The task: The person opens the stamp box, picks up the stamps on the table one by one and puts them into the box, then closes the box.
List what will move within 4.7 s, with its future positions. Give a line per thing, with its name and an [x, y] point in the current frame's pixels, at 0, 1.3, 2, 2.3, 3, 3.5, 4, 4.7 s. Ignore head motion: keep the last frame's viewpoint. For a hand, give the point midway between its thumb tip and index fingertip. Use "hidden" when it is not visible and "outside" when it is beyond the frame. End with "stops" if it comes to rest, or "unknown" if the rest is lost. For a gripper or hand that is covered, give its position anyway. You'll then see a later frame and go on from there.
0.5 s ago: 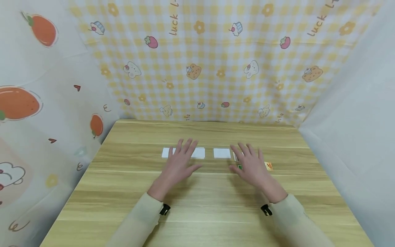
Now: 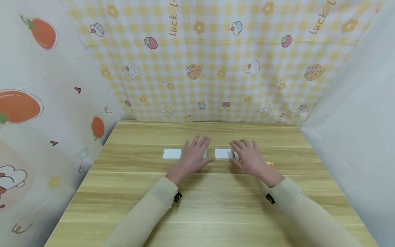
clear plastic box lid: [223, 153] [223, 154] [223, 154] [223, 153] [223, 151] [223, 143] [221, 135] [220, 137]
left hand: [210, 149] [217, 158] [217, 154] unknown
right hand: [228, 152] [226, 156] [226, 156] [226, 155] [226, 153] [226, 144] [224, 137] [223, 138]

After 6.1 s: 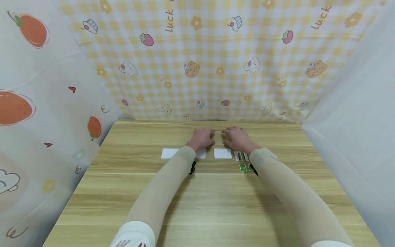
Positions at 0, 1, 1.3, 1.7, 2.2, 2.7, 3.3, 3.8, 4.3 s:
left hand: [213, 137] [207, 139] [201, 144] [193, 148] [190, 153] stops
right hand: [221, 137] [215, 137] [209, 140] [201, 147] [198, 153] stops

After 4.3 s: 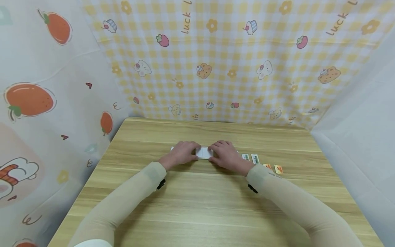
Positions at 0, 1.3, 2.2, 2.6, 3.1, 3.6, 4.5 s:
clear plastic box lid: [204, 152] [204, 153] [206, 153] [205, 153] [206, 152] [205, 150] [207, 139]
right hand: [206, 156] [205, 155] [206, 155] [206, 155] [206, 155] [206, 151] [206, 140]

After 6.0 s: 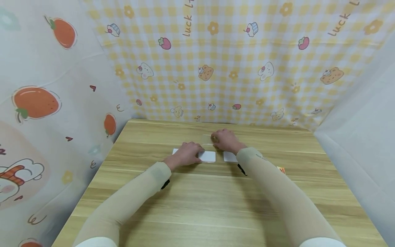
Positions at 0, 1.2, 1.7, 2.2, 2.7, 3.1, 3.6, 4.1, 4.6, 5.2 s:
left hand: [201, 158] [199, 153] [188, 147] [179, 150] [177, 154] [176, 155] stops
right hand: [210, 142] [211, 137] [206, 135] [193, 145] [183, 154] [182, 156] stops

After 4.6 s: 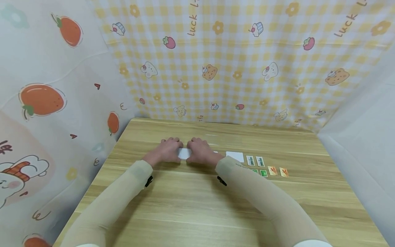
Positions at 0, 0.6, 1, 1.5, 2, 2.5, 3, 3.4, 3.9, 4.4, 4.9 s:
clear plastic box lid: [184, 153] [184, 153] [184, 153] [184, 154] [184, 153] [183, 150] [188, 144] [189, 139] [186, 140] stops
right hand: [185, 156] [185, 157] [185, 157] [186, 157] [186, 158] [186, 155] [190, 147] [189, 139] stops

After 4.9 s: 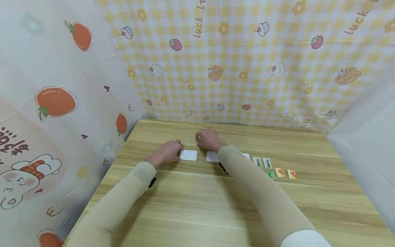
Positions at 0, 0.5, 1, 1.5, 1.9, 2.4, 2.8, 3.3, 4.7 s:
left hand: [180, 156] [180, 156] [180, 156] [184, 153] [186, 155] [202, 153] [222, 154] [234, 158] [235, 160]
right hand: [194, 142] [197, 137] [203, 136] [221, 143] [244, 152] [256, 156] [256, 160] stops

